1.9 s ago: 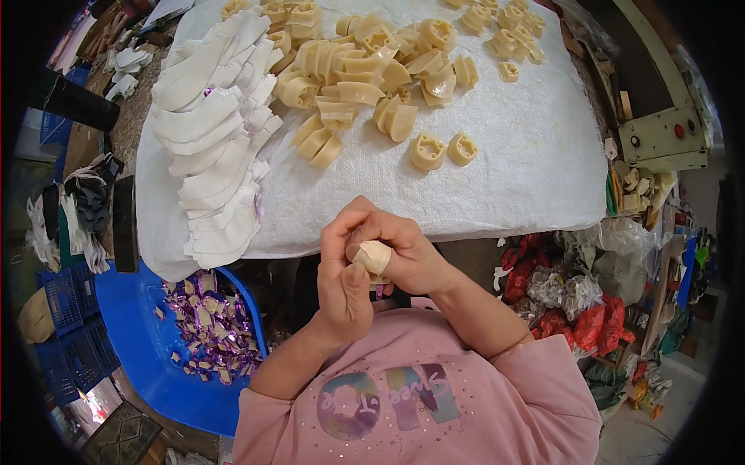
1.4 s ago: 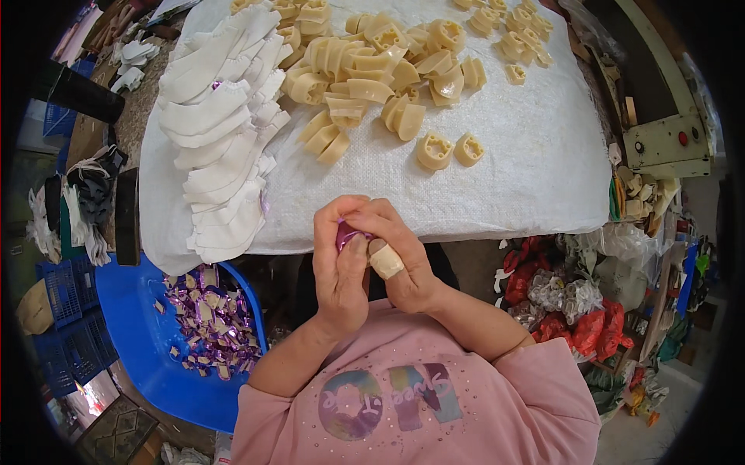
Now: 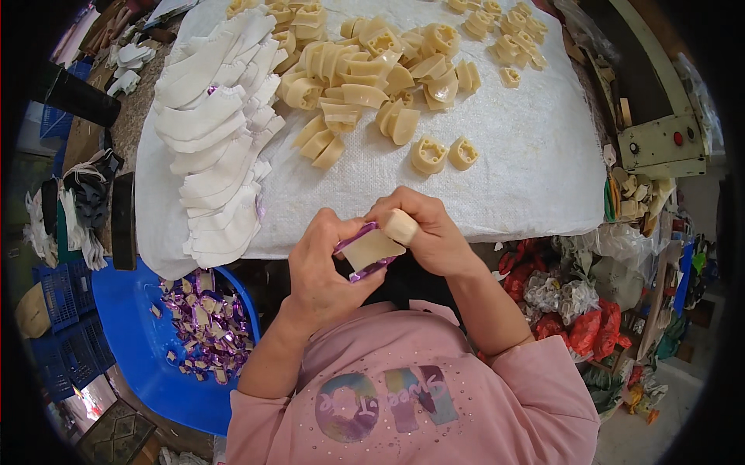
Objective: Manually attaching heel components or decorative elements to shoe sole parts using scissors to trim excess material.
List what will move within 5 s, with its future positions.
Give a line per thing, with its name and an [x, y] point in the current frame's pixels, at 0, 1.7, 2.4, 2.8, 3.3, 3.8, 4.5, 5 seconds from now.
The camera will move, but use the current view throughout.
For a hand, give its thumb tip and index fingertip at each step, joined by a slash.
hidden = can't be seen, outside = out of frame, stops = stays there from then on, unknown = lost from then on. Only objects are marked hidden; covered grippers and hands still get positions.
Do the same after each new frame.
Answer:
heel block wrapped in purple foil: [369, 250] [300, 251] hidden hidden hidden hidden hidden hidden
purple foil strip with white backing: hidden hidden hidden hidden hidden hidden [236, 265] [299, 216]
left hand: [376, 254]/[359, 225] [306, 265]/[296, 247] [208, 285]/[184, 266] [242, 251]/[212, 214] [248, 254]/[216, 215] [241, 251]/[214, 216] [219, 253]/[219, 251] [212, 256]/[210, 255]
right hand: [379, 219]/[370, 225] [309, 267]/[301, 231] [258, 233]/[236, 215] [256, 231]/[247, 225] [276, 240]/[254, 240] [239, 250]/[238, 249] [255, 254]/[233, 260] [317, 220]/[309, 209]

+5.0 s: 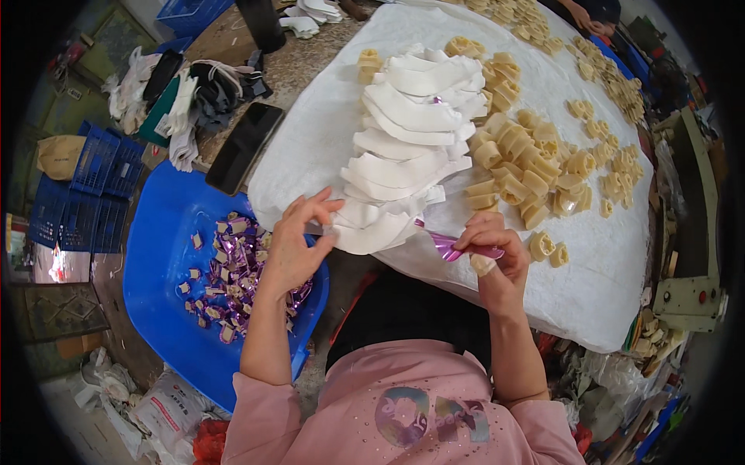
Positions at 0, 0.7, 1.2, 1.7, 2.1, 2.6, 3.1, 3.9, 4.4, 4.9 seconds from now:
beige plastic heel block: [559, 255] [559, 255] [559, 255] [559, 255] [550, 254] [544, 276] [526, 295] [504, 286] [494, 272] [494, 268]
purple foil strip with white backing: [456, 246] [471, 230] [580, 199] [487, 261] [473, 255] [472, 256] [468, 256] [469, 271] [478, 264] hidden
left hand: [328, 232]/[328, 231] [368, 259]/[398, 226] [339, 255]/[367, 227] [477, 273]/[483, 261] [467, 254]/[480, 230] [463, 245]/[487, 244] [470, 247]/[487, 236] [480, 274]/[495, 259] [464, 259]/[469, 252] [480, 278]/[488, 266]
right hand: [467, 256]/[471, 245] [492, 238]/[504, 225] [580, 213]/[596, 202] [499, 270]/[510, 248] [556, 276]/[557, 242] [545, 286]/[549, 267] [523, 296]/[540, 277] [500, 286]/[524, 275] [498, 290]/[505, 280] [493, 286]/[497, 281]

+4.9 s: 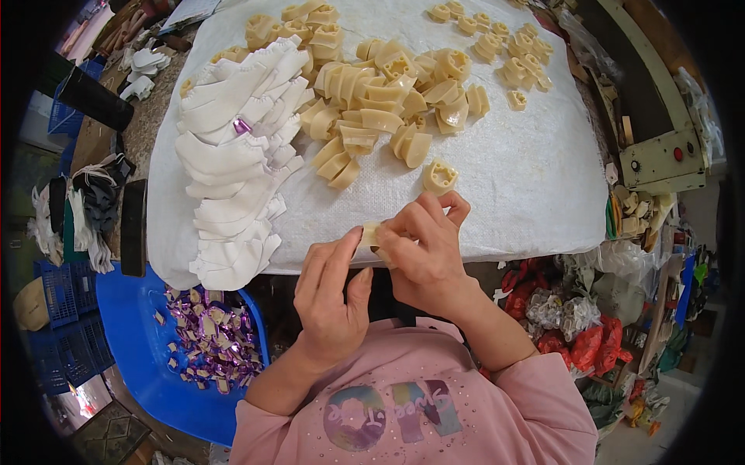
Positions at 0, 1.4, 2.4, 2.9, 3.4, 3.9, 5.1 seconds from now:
beige plastic heel block: [372, 237] [364, 270] [389, 286] [377, 264] [390, 264] [394, 252] [373, 263]
purple foil strip with white backing: hidden [389, 240] [402, 296] [392, 243] [379, 257] [375, 260] [364, 260]
left hand: [358, 257]/[361, 239] [360, 281]/[358, 282] [383, 289]/[379, 293] [367, 261]/[361, 250] [382, 262]/[377, 255] [382, 293]/[385, 269] [364, 262]/[355, 219]
right hand: [391, 252]/[385, 248] [408, 248]/[392, 236] [398, 281]/[379, 242] [395, 249]/[378, 228] [389, 258]/[392, 247] [394, 274]/[384, 220] [382, 277]/[354, 246]

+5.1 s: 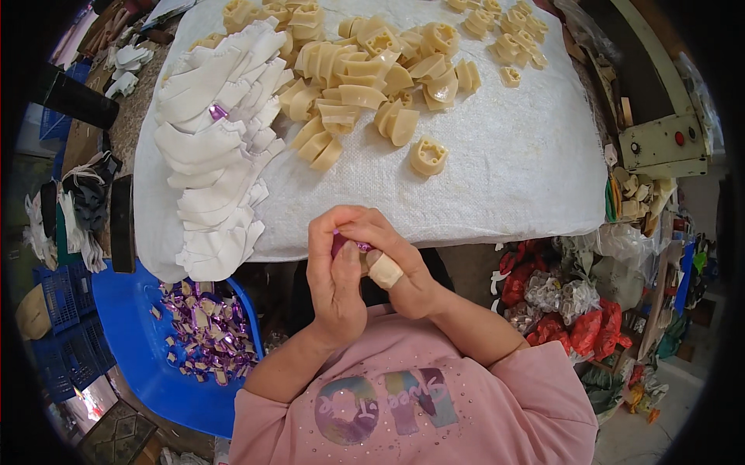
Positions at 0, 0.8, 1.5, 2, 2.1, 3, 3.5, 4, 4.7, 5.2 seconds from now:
beige plastic heel block: [353, 248] [356, 237] [374, 250] [377, 246] [380, 245] [381, 229] [385, 217] [395, 216] [382, 226] [360, 242]
purple foil strip with white backing: [348, 244] [355, 236] [370, 266] [366, 233] [375, 223] [384, 209] [378, 204] [388, 204] [368, 215] [345, 234]
scissors with green and orange handles: [612, 198] [612, 198] [612, 198] [612, 198] [612, 198] [612, 198] [612, 198] [612, 198] [507, 252] [454, 257]
left hand: [348, 246]/[338, 201] [362, 281]/[334, 190] [373, 260]/[370, 224] [394, 251]/[367, 231] [395, 247]/[363, 229] [353, 207]/[399, 185] [375, 220]/[384, 176] [390, 225]/[394, 184] [379, 239]/[379, 195] [361, 261]/[354, 207]
right hand: [367, 262]/[336, 230] [363, 247]/[372, 221] [383, 231]/[383, 234] [387, 221]/[369, 221] [395, 219]/[372, 218] [447, 212]/[436, 191] [560, 174]/[562, 164] [605, 202]/[613, 182] [496, 271]/[530, 218] [454, 281]/[473, 227]

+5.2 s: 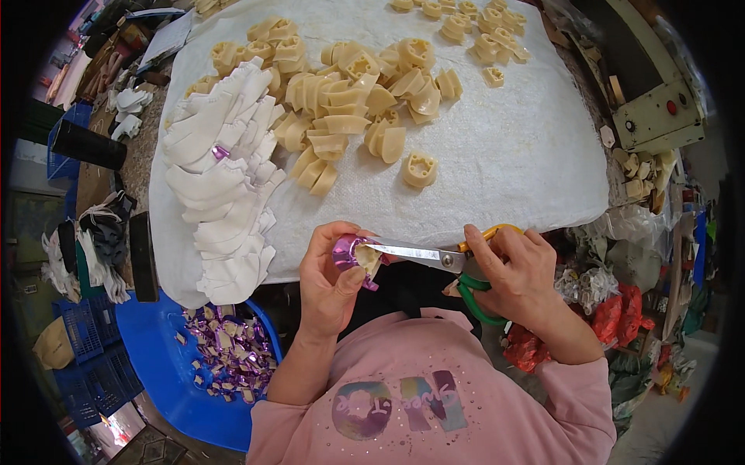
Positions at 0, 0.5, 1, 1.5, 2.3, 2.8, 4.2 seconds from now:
beige plastic heel block: [360, 257] [364, 260] [369, 260] [372, 262] [368, 266] [365, 272] [383, 238]
purple foil strip with white backing: [346, 251] [352, 255] [354, 252] [358, 251] [368, 249] [368, 255] [373, 236]
scissors with green and orange handles: [454, 262] [454, 258] [453, 254] [454, 254] [459, 257] [460, 258] [511, 196]
left hand: [360, 275]/[353, 225] [374, 271]/[360, 232] [367, 265]/[364, 231] [361, 261]/[368, 232] [337, 243]/[385, 236] [341, 243]/[389, 245] [385, 255]/[371, 217]
right hand: [458, 285]/[467, 231] [464, 277]/[470, 231] [455, 276]/[468, 227] [455, 273]/[468, 228] [460, 270]/[469, 229] [471, 258]/[470, 233] [503, 245]/[478, 164]

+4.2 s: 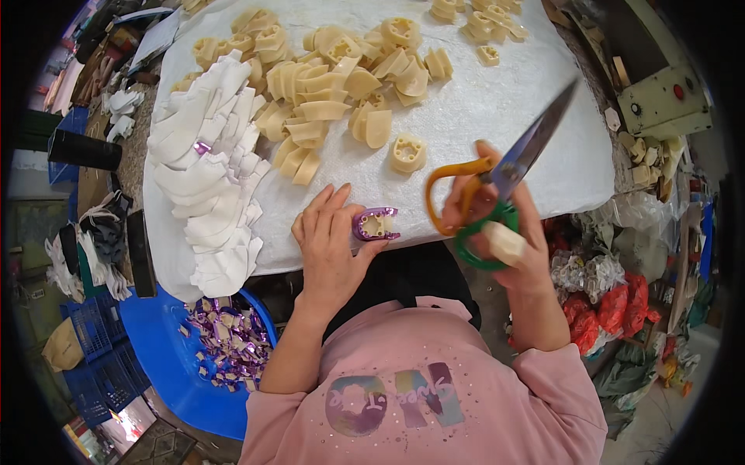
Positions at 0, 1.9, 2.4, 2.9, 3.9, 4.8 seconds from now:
beige plastic heel block: [374, 226] [382, 220] [317, 250] hidden hidden hidden
purple foil strip with white backing: [363, 224] [378, 222] [314, 247] hidden hidden hidden
scissors with green and orange handles: [503, 180] [597, 145] stops
left hand: [376, 243]/[360, 204] [386, 238]/[371, 209] [323, 261]/[295, 247] [194, 362]/[166, 366] [259, 290]/[255, 282] [173, 174]/[177, 166]
right hand: [494, 234]/[468, 145] [589, 143]/[601, 119] unknown

